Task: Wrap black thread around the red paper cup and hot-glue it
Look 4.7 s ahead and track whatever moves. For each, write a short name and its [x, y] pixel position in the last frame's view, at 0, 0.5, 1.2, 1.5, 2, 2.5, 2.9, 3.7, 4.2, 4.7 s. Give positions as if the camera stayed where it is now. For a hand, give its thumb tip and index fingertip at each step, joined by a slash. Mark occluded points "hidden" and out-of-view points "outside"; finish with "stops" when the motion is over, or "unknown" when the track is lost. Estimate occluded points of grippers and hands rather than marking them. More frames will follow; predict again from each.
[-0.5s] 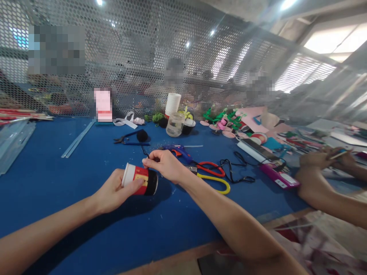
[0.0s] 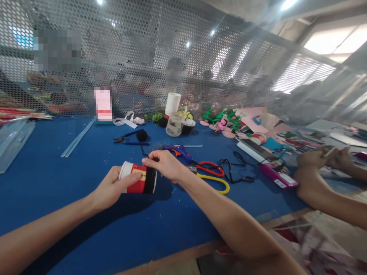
red paper cup: [138, 179] [136, 174] [133, 168] [136, 167] [134, 172] stops
black thread: [146, 161] [141, 156] [141, 155] [141, 154] [138, 155] [134, 155] stops
blue hot glue gun: [179, 150] [179, 150] [179, 150] [179, 150] [179, 150] [179, 150] [174, 149] [169, 154] [168, 161] [169, 162]
right hand: [142, 160]/[150, 167] [142, 159]/[146, 161] [146, 149]/[149, 162] [147, 154]/[152, 163] [154, 158]/[150, 159] [151, 165]/[141, 160] [181, 149]/[181, 150] [167, 165]/[166, 170] [166, 171]/[171, 179] [166, 173]/[173, 182]

